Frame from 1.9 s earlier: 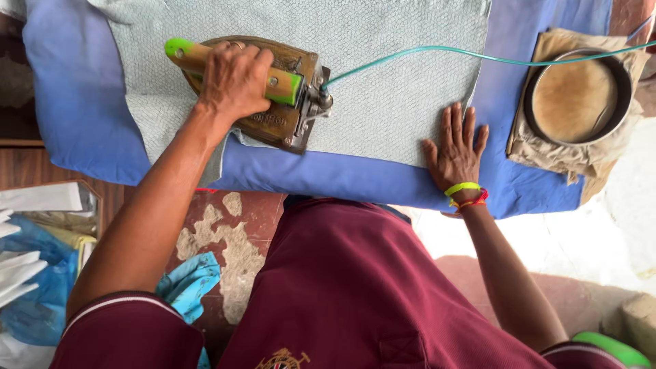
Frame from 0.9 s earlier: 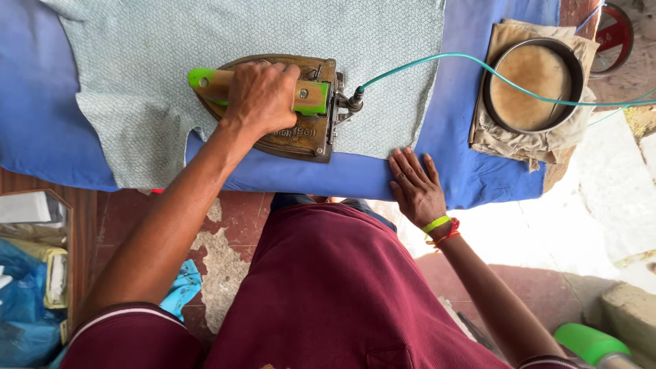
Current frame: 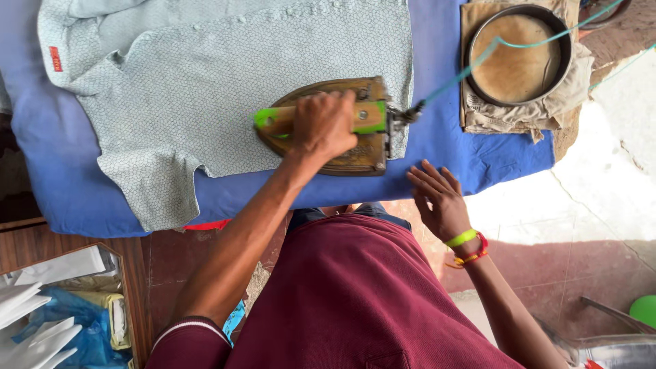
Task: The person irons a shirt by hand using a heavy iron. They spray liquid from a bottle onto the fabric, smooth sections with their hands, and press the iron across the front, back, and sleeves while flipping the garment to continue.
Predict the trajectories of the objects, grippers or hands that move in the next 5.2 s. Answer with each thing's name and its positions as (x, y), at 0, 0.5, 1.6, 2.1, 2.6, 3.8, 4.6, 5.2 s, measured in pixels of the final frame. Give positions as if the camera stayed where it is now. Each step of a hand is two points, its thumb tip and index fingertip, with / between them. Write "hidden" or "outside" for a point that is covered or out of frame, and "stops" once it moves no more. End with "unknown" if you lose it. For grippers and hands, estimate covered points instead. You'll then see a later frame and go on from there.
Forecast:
heavy brass iron with green-tipped handle: (330, 125) (359, 125) (229, 103) (122, 74) (102, 71) (389, 63) (387, 1) (353, 88)
pale green patterned short-sleeved shirt: (246, 51) (246, 51) (220, 36) (208, 26) (202, 38) stops
left hand: (343, 126)/(344, 109) (383, 118)/(387, 99) (141, 63)/(132, 54) (127, 55)/(124, 60) (113, 97)/(107, 84) (123, 105)/(109, 98) (123, 100)/(105, 91) (127, 98)/(102, 90)
right hand: (415, 192)/(409, 173) (411, 176)/(402, 161) (214, 103)/(237, 89) (100, 58)/(135, 67) (75, 43)/(107, 38) (403, 20)/(417, 50) outside (357, 49)/(369, 62)

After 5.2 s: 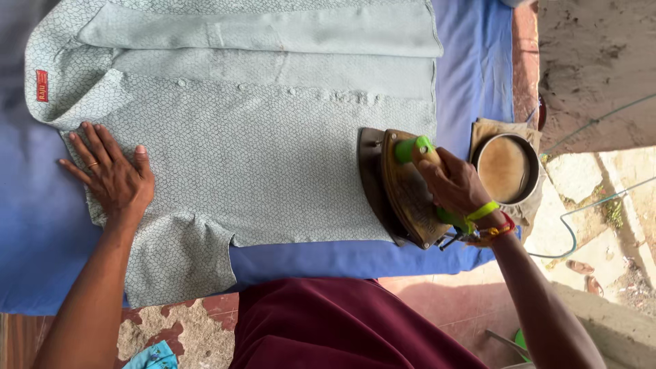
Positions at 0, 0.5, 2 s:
heavy brass iron with green-tipped handle: (408, 188) (382, 141) (238, 155)
right hand: (423, 161)/(422, 167) (393, 107)/(398, 123) (216, 140)/(218, 116)

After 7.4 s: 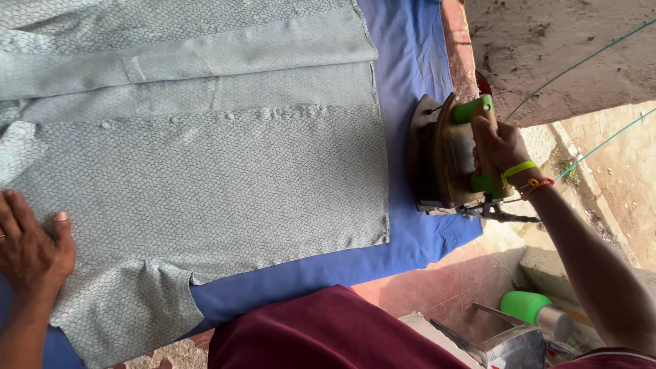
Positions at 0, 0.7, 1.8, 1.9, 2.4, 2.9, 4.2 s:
heavy brass iron with green-tipped handle: (456, 156) (459, 138) stops
pale green patterned short-sleeved shirt: (195, 133) (222, 136) (212, 128) (215, 129) (220, 146) (218, 141) (211, 72)
left hand: (65, 216)/(9, 194) (169, 56)/(162, 40) (44, 121)/(26, 119) (34, 114)/(36, 123) (56, 141)/(35, 139) (37, 133)/(16, 127) unknown
right hand: (480, 118)/(478, 139) (352, 184)/(349, 178) (100, 162)/(80, 138) (102, 174)/(84, 154) (305, 146)/(326, 112) (366, 121)/(387, 123) (393, 47)/(396, 58)

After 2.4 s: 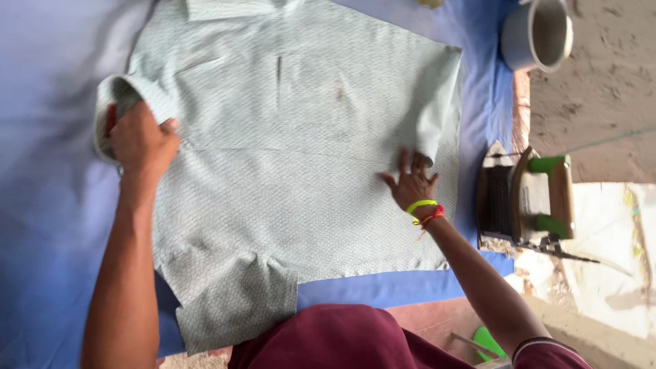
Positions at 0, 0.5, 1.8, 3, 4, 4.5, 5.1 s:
heavy brass iron with green-tipped handle: (523, 200) (523, 200) (523, 200) (523, 200) (523, 200) (515, 191) (400, 249)
pale green patterned short-sleeved shirt: (302, 154) (305, 149) (307, 84) (311, 158) (323, 158) stops
left hand: (172, 122)/(153, 115) (164, 112)/(144, 102) unknown
right hand: (380, 170)/(406, 144) (438, 159)/(452, 164) (479, 103)/(475, 111) (429, 235)/(444, 224) (451, 210)/(468, 190) (522, 164)/(524, 167) (402, 238)/(398, 219)

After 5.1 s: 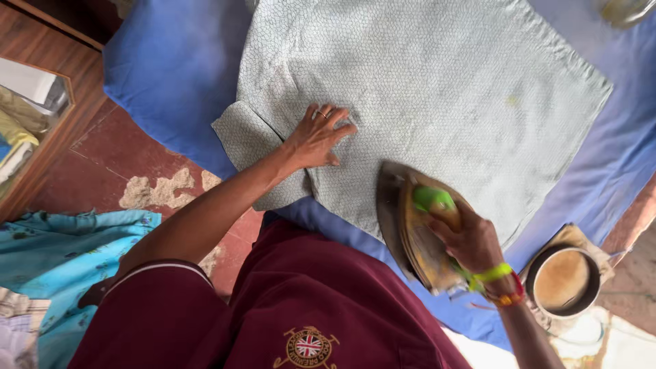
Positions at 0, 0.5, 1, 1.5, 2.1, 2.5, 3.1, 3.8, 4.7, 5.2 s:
heavy brass iron with green-tipped handle: (425, 228) (394, 187) (344, 133) (321, 111) (322, 114) (317, 120) (285, 92) (298, 84) (349, 134) (390, 171)
pale green patterned short-sleeved shirt: (410, 97) (410, 97) (403, 93) (407, 94) (410, 93) (394, 77) (398, 67) (407, 117) stops
left hand: (336, 168)/(354, 127) (316, 102)/(312, 62) (254, 89)/(239, 95) (228, 202)/(227, 205) (243, 137)/(237, 140) (254, 99)/(242, 105) (248, 100)/(247, 109) (218, 92)/(219, 88) (352, 138)/(363, 120) (400, 165)/(416, 149)
right hand: (433, 220)/(441, 205) (383, 179)/(392, 161) (323, 120)/(340, 110) (302, 89)/(316, 67) (301, 92)/(317, 67) (301, 121)/(303, 91) (261, 72)/(274, 46) (285, 122)/(292, 124) (474, 220)/(506, 208) (458, 215)/(491, 203)

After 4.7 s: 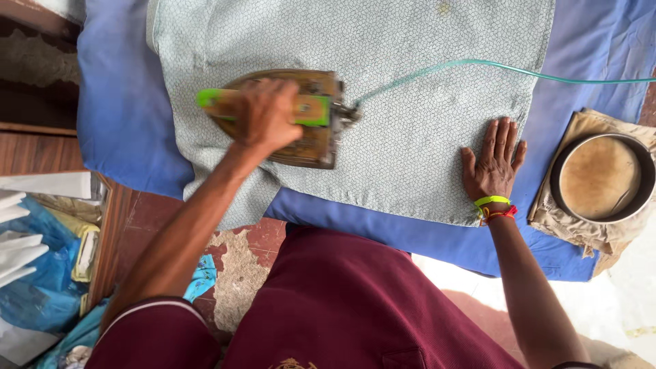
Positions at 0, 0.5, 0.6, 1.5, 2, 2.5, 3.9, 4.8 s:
heavy brass iron with green-tipped handle: (279, 116) (344, 134) (342, 132) (353, 168) (363, 166) (437, 187) (441, 205) (305, 155)
pale green patterned short-sleeved shirt: (359, 67) (359, 67) (359, 67) (359, 67) (359, 67) (359, 67) (359, 67) (336, 69)
left hand: (295, 119)/(293, 97) (358, 125)/(363, 102) (355, 122)/(361, 99) (361, 167)/(366, 151) (369, 166)/(369, 150) (444, 194)/(457, 177) (276, 199)/(276, 186) (260, 183)/(266, 177)
right hand: (465, 148)/(497, 121) (450, 150)/(481, 123) (438, 158)/(471, 131) (447, 229)/(450, 205) (455, 249)/(459, 227) (488, 278)/(490, 264) (421, 194)/(437, 167) (287, 131)/(305, 113)

